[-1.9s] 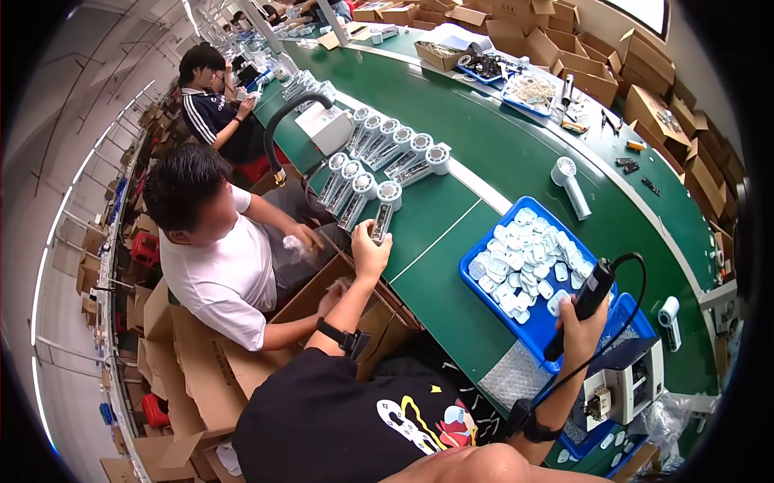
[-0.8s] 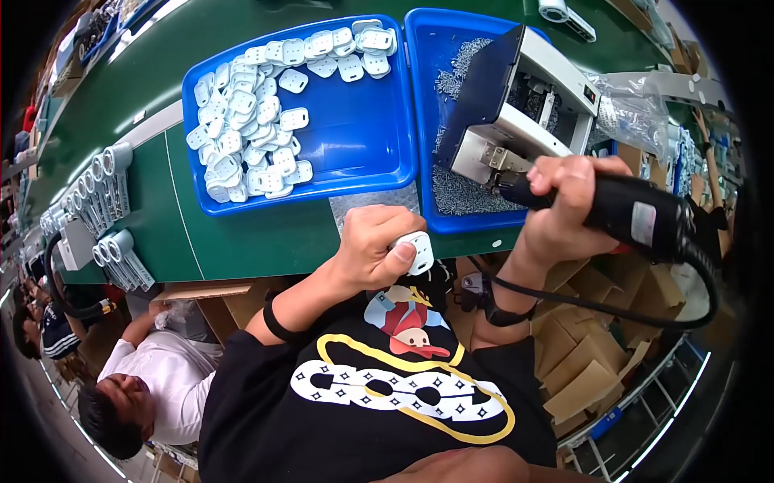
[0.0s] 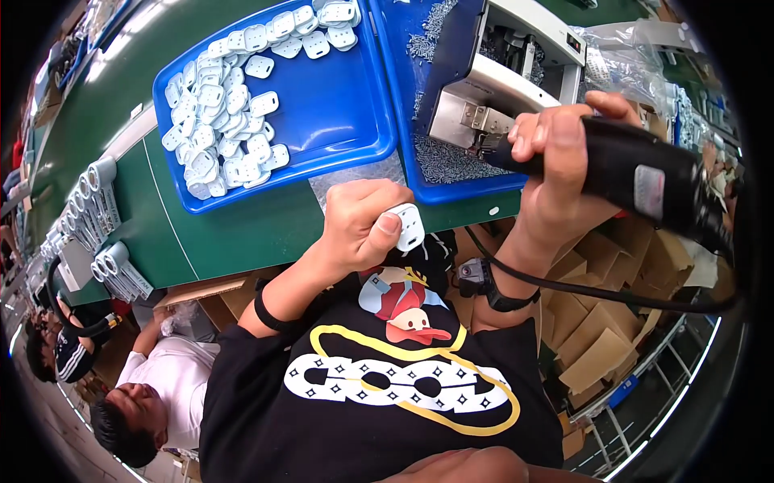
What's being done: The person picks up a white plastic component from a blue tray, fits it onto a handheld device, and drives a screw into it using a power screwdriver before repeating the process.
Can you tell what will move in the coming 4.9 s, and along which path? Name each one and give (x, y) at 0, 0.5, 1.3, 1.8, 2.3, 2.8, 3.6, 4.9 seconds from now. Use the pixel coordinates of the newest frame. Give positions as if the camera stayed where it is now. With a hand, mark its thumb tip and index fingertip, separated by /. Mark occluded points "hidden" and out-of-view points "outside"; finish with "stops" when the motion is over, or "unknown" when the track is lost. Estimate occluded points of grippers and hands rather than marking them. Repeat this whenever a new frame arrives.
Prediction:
black power screwdriver: (611, 169) (609, 165) (554, 271) (549, 291) (600, 255) (586, 202) (605, 180) (458, 184)
white handheld fan: (387, 220) (391, 214) (403, 228) (407, 226) (406, 226) (409, 228) (404, 228) outside
left hand: (405, 216)/(407, 208) (397, 213)/(404, 208) (409, 220)/(411, 210) (421, 220)/(413, 210) (417, 215)/(415, 206) (419, 220)/(414, 211) (412, 221)/(414, 210) outside
right hand: (559, 107)/(589, 94) (567, 96)/(578, 102) (609, 325)/(628, 253) (611, 317)/(626, 262) (614, 199)/(619, 188) (570, 155)/(579, 154) (608, 156)/(620, 132) (420, 188)/(442, 157)

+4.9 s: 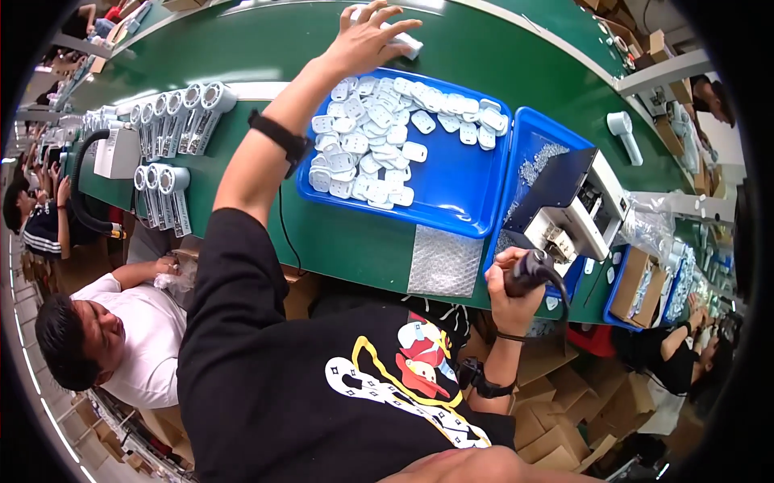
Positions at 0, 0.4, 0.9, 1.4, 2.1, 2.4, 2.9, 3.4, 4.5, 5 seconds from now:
black power screwdriver: (528, 273) (407, 141) (531, 225) (536, 287) (625, 313) (610, 296) (619, 233) (623, 283) (606, 333) (610, 333)
white handheld fan: (394, 39) (426, 41) stops
white handheld fan: (208, 115) (219, 111) (295, 198) (471, 281) (479, 283) stops
white plastic end cap: hidden hidden (470, 247) (487, 296) (494, 301) stops
left hand: (420, 34)/(406, 14) (216, 136)/(192, 123) (286, 198)/(301, 159) (491, 313)/(488, 293) (501, 285)/(491, 293) stops
right hand: (503, 266)/(525, 252) (428, 157)/(432, 128) (463, 241)/(495, 199) (499, 295)/(529, 275) (634, 289)/(648, 280) (611, 270)/(626, 264) (615, 217)/(625, 212) (625, 269)/(643, 263) (622, 351)/(642, 317) (646, 350)/(653, 313)

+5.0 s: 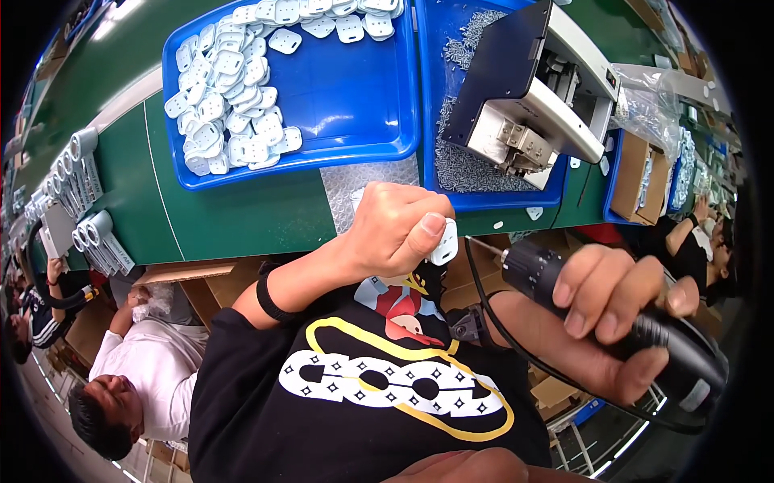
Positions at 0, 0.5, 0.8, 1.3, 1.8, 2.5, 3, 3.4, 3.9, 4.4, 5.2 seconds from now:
black power screwdriver: (611, 320) (606, 282) (588, 357) (570, 360) (564, 357) (559, 363) (596, 316) (610, 236) (610, 265) (508, 199) (291, 4)
white handheld fan: (414, 226) (412, 223) (408, 219) (412, 221) (412, 221) (415, 219) (419, 219) (418, 219) (412, 218) outside outside
left hand: (437, 218)/(434, 226) (446, 210)/(436, 224) (441, 206)/(433, 222) (438, 204)/(438, 218) (437, 205)/(437, 220) (452, 203)/(431, 221) (450, 202)/(434, 220) (451, 206)/(436, 222) (458, 212)/(434, 223) outside (134, 249)/(106, 263)
right hand: (664, 364)/(684, 294) (655, 327)/(665, 233) (613, 438)/(682, 331) (579, 474)/(661, 390) (569, 480)/(645, 402) outside/(636, 410) (637, 437)/(684, 320) (710, 300)/(683, 196) (682, 331)/(669, 254) (468, 176)/(504, 149) (283, 45)/(306, 11)

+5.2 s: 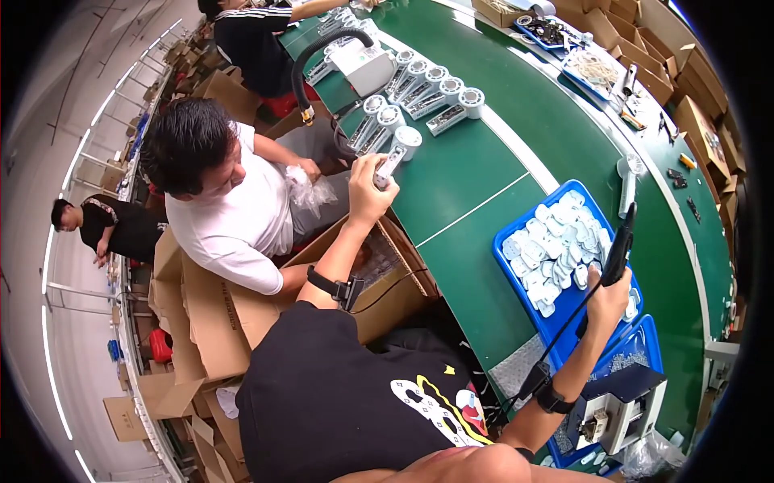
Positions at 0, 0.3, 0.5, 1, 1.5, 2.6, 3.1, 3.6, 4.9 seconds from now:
black power screwdriver: (614, 260) (600, 373) (569, 420) outside outside outside (593, 481) (592, 479) (627, 462)
white handheld fan: (397, 155) (496, 288) (544, 381) (542, 393) (540, 393) (544, 398) (543, 393) (542, 401) (528, 374)
white plastic end cap: hidden (566, 370) (535, 410) (534, 409) (536, 415) (541, 418) (538, 412) (542, 421) hidden
left hand: (395, 178)/(383, 151) (509, 307)/(505, 267) (521, 423)/(549, 389) (521, 431)/(546, 404) (517, 436)/(549, 406) (523, 440)/(554, 407) (521, 438)/(552, 407) (525, 439)/(555, 412) (515, 398)/(544, 374)
right hand: (592, 269)/(612, 269) (578, 360)/(597, 347) (540, 407)/(570, 398) outside/(622, 472) outside outside outside/(616, 478) outside/(627, 478) outside/(625, 433)

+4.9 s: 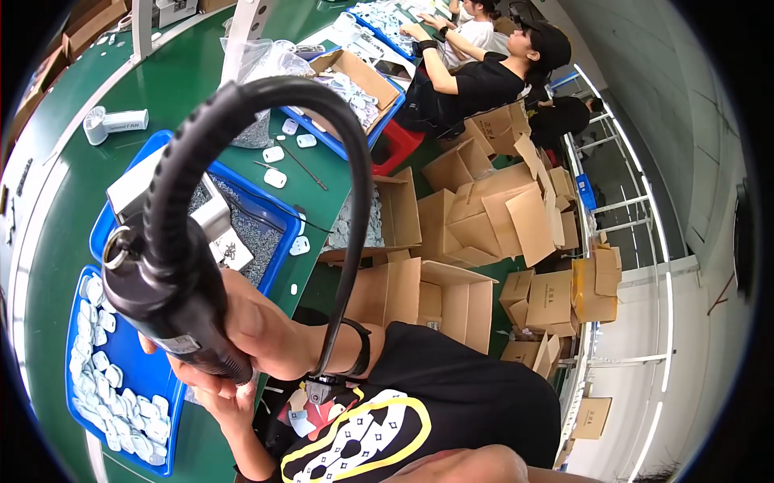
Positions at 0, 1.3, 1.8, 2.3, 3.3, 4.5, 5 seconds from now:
black power screwdriver: (175, 308) (286, 313) (272, 307) (78, 319) (125, 367) (243, 317) (254, 363)
white handheld fan: (224, 389) (216, 380) (33, 354) (74, 164) stops
white handheld fan: outside outside outside outside outside (223, 393) (223, 393)
white plastic end cap: hidden hidden hidden hidden (148, 411) (244, 382) (244, 377)
left hand: (254, 376)/(213, 354) (246, 377)/(206, 360) (58, 298)/(39, 288) unknown
right hand: (244, 305)/(155, 339) (383, 311)/(224, 355) (280, 326)/(251, 279) (108, 330)/(89, 299) (136, 407)/(108, 371) (237, 308)/(208, 240) (293, 384)/(207, 290)

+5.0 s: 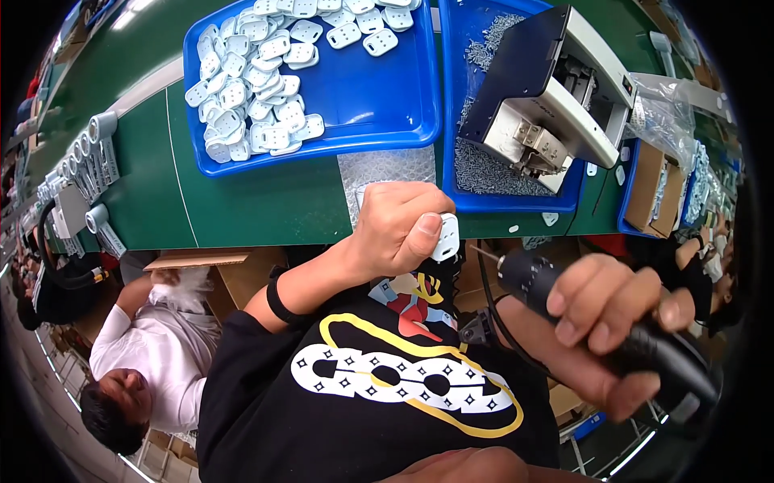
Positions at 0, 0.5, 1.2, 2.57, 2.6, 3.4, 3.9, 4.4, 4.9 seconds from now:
black power screwdriver: (605, 326) (639, 218) (592, 299) (606, 268) (608, 269) (292, 111) (328, 82) (483, 316) (651, 273)
white handheld fan: (417, 223) (416, 222) (413, 230) (413, 229) (412, 229) outside stops
white handheld fan: (105, 144) (105, 144) (105, 144) (105, 144) (105, 144) (105, 144) (105, 162) (377, 203) (407, 211)
white plastic end cap: hidden hidden hidden hidden hidden hidden hidden (404, 206) (441, 226)
left hand: (441, 217)/(440, 219) (440, 219)/(440, 221) (443, 223)/(441, 223) (448, 224)/(441, 227) (449, 224)/(440, 227) (209, 1)/outside (110, 163)/(84, 170) (426, 261)/(392, 171) (443, 212)/(445, 205)
right hand: (651, 396)/(678, 288) (659, 232)/(655, 175) (626, 401)/(655, 280) (661, 346)/(656, 231) (662, 342)/(657, 230) (321, 136)/(303, 87) (348, 112)/(330, 62) (418, 234)/(498, 221) (654, 281)/(664, 200)

